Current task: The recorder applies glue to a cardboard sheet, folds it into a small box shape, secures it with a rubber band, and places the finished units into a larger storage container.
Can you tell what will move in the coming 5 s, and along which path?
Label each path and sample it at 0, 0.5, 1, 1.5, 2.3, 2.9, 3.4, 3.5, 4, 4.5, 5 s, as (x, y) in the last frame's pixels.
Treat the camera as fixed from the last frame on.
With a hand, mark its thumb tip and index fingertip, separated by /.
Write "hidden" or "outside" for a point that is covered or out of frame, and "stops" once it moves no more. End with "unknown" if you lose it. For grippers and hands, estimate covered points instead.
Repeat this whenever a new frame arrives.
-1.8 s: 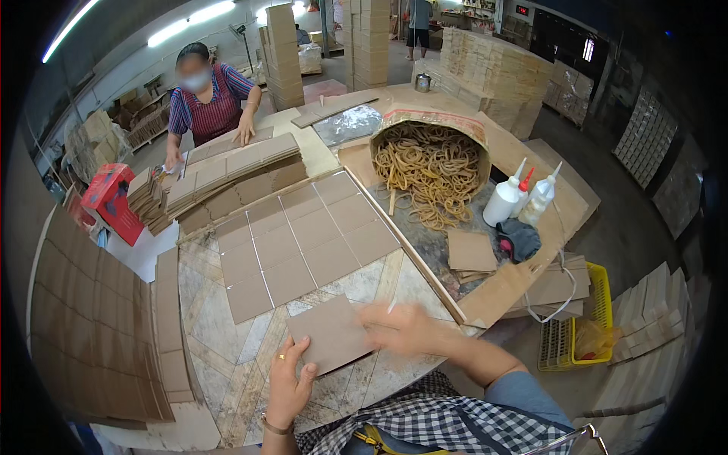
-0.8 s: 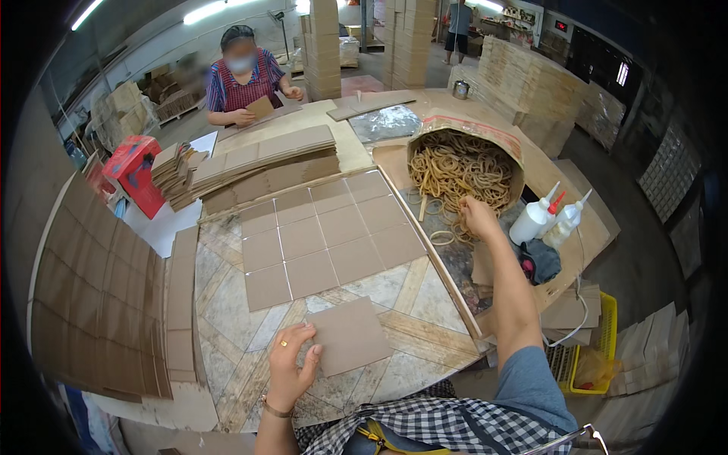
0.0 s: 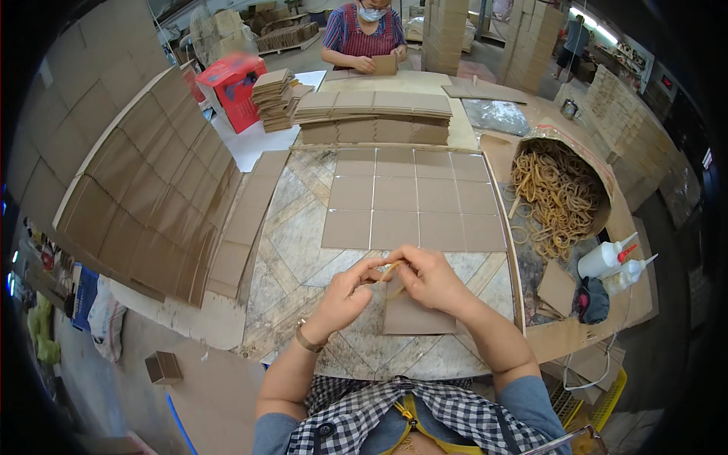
small brown cardboard box: (419, 312) (419, 312) (432, 304) (426, 305) (423, 332) (422, 316) (422, 316) (422, 316) (422, 316) (419, 308) (418, 304)
yellow rubber band: (392, 273) (428, 265) (426, 283) (422, 310) (420, 340) hidden hidden hidden hidden hidden hidden
yellow rubber band: hidden hidden hidden hidden hidden hidden (519, 235) (523, 226) (422, 355) (420, 342) (417, 313)
left hand: (380, 290)/(386, 265) (387, 265)/(389, 263) (386, 285)/(392, 275) (381, 302)/(390, 266) (385, 324)/(381, 293) (370, 344)/(358, 307) (377, 335)/(363, 298) (375, 325)/(363, 290) (365, 356)/(367, 349) (378, 344)/(386, 286) (377, 315)/(382, 271)
right hand: (399, 267)/(390, 260) (473, 267)/(471, 259) (449, 275)/(444, 277) (465, 304)/(455, 281) (456, 323)/(457, 295) (507, 265)/(504, 266) (524, 237)/(524, 234) (517, 231)/(517, 229) (466, 340)/(472, 323) (463, 332)/(458, 275) (460, 301)/(450, 276)

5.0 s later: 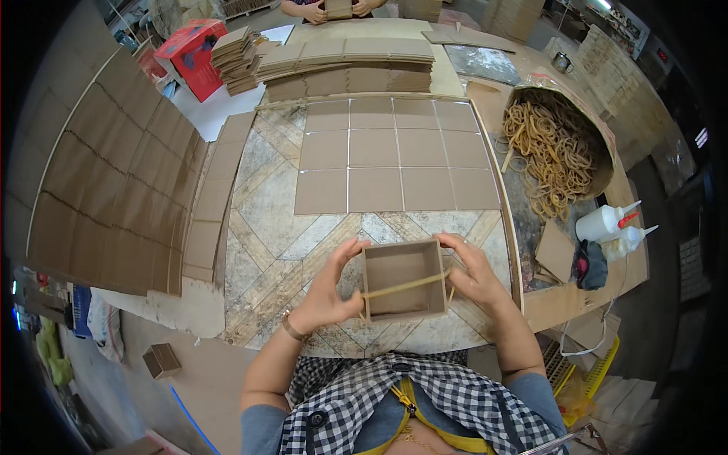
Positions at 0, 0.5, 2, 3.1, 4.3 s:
small brown cardboard box: (404, 280) (397, 293) (188, 378) (172, 349) (172, 349)
creased cardboard box-wall strip: (398, 190) (398, 190) (398, 190) (398, 190) (370, 279)
square cardboard base piece: hidden hidden (543, 250) (543, 250) (486, 199)
yellow rubber band: (404, 286) (357, 286) hidden hidden hidden
left hand: (359, 290)/(360, 241) (357, 265)/(365, 256) (210, 376)/(206, 374) (234, 283)/(229, 271) (265, 292)/(274, 280)
right hand: (452, 268)/(439, 241) (442, 266)/(433, 253) (337, 293)/(337, 287) (505, 229)/(509, 223) (499, 214)/(503, 208)

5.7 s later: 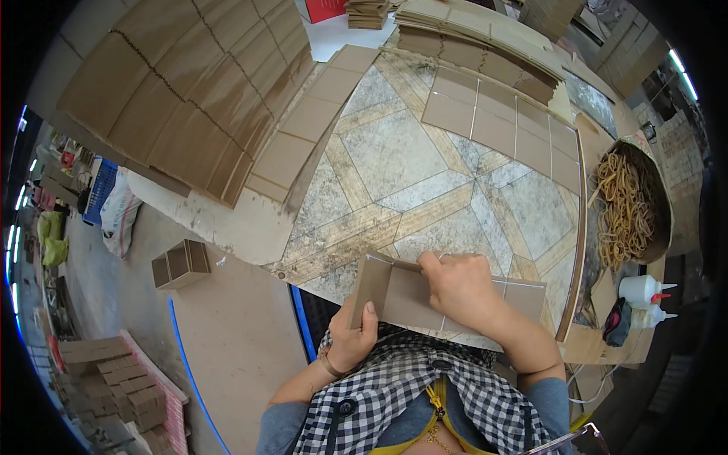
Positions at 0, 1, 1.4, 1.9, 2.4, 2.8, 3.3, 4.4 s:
creased cardboard box-wall strip: (427, 305) (428, 305) (424, 308) (440, 311) (476, 303) (487, 308) (458, 322) (522, 285)
square cardboard base piece: (409, 266) (412, 266) (410, 270) (413, 257) (457, 265) (478, 274) (447, 283) (517, 257)
left hand: (371, 304)/(369, 292) (380, 309)/(373, 288) (385, 311)/(373, 282) (409, 320)/(394, 253) (406, 311)/(428, 253) (425, 314)/(455, 258) (396, 319)/(436, 271) (478, 293)/(506, 241)
right hand: (435, 283)/(433, 271) (438, 286)/(433, 275) (434, 289)/(434, 279) (435, 268)/(437, 261) (517, 277)/(534, 255) (512, 337)/(512, 327) (487, 365)/(475, 371) (529, 320)/(548, 293)

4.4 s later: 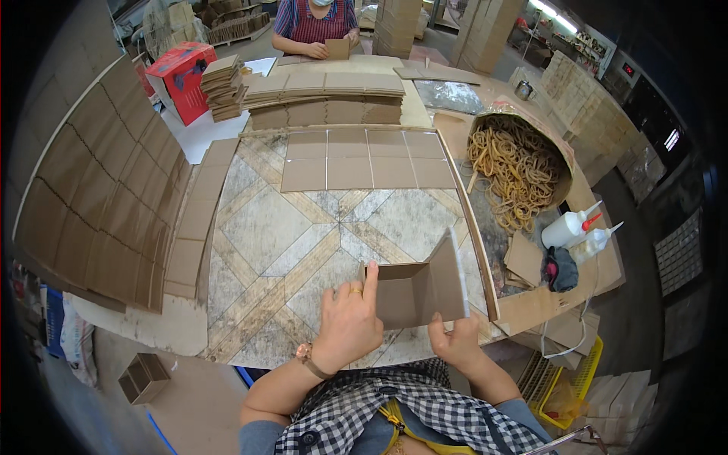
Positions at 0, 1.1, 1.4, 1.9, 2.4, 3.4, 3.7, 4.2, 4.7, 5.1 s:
creased cardboard box-wall strip: (421, 291) (394, 290) (399, 302) (399, 302) (399, 302) (407, 312) (418, 298) (418, 262) stops
yellow rubber band: hidden (472, 183) (449, 207) (390, 265) (396, 277) (364, 334) (388, 298) hidden hidden hidden
yellow rubber band: hidden hidden hidden hidden hidden hidden hidden (498, 214) (473, 234) (410, 305)
left hand: (373, 316)/(372, 263) (367, 299)/(358, 268) (373, 287)/(362, 259) (343, 262)/(349, 264) (357, 267)/(366, 271) (349, 317)/(353, 291) (358, 295)/(348, 275) (342, 288)/(331, 267) (439, 251)/(441, 218) (347, 319)/(351, 297)
right hand: (436, 318)/(438, 289) (470, 178)/(474, 176) (366, 276)/(365, 267) (438, 248)/(433, 234) (432, 269)/(423, 254) (423, 298)/(414, 277) (433, 279)/(428, 288) (498, 222)/(499, 220) (476, 224)/(475, 227) (460, 285)/(458, 265)

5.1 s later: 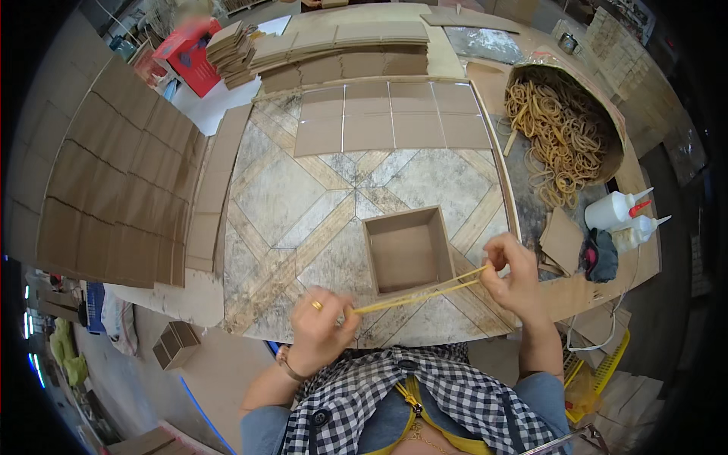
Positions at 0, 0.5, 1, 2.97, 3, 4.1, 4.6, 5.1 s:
creased cardboard box-wall strip: (407, 251) (407, 262) (397, 273) (188, 334) stops
yellow rubber band: (421, 293) (406, 237) hidden hidden hidden hidden hidden hidden
left hand: (350, 304)/(353, 283) (355, 250)/(370, 222) (370, 264)/(363, 227) (211, 334)/(207, 332) (211, 334)/(207, 332) (202, 323)/(195, 324) (206, 330)/(202, 328) (191, 274)/(183, 264)
right hand: (483, 272)/(482, 248) (459, 229)/(443, 219) (464, 268)/(451, 223) (343, 273)/(346, 279) (343, 275)/(346, 281) (528, 225)/(540, 209) (535, 230)/(550, 211) (559, 259)/(579, 237)

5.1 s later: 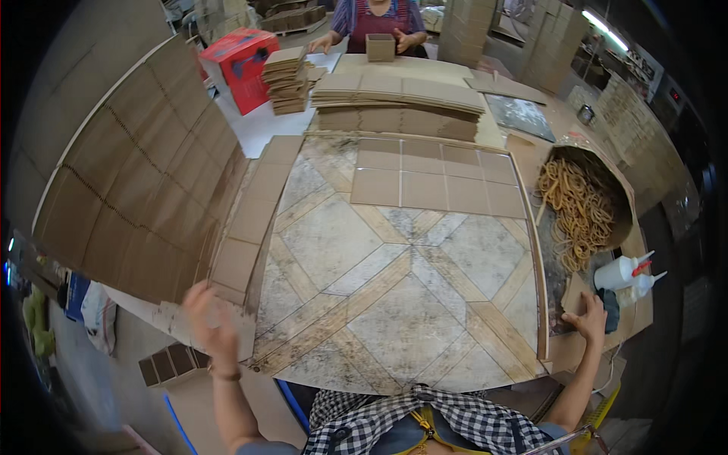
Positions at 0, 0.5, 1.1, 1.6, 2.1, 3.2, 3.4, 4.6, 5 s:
creased cardboard box-wall strip: (445, 193) (438, 190) (410, 268) (387, 350) (389, 355) (430, 370) (463, 347) (456, 323) (443, 326)
square cardboard base piece: (576, 295) (538, 319) (485, 273) (355, 334) (354, 338) (395, 340) (424, 321) hidden hidden
left hand: (224, 304)/(217, 293) (370, 206)/(361, 197) (333, 278)/(339, 272) (318, 369)/(319, 358) (332, 374)/(325, 361) (355, 377)/(357, 347) (387, 359)/(388, 325) (430, 368)/(427, 319) (423, 356)/(427, 324)
right hand: (569, 316)/(587, 296) (553, 322)/(557, 320) (501, 286)/(501, 278) (383, 338)/(377, 331) (378, 346)/(375, 338) (480, 394)/(469, 405) (495, 378)/(497, 370) (442, 371)/(455, 330) (579, 266)/(577, 265)

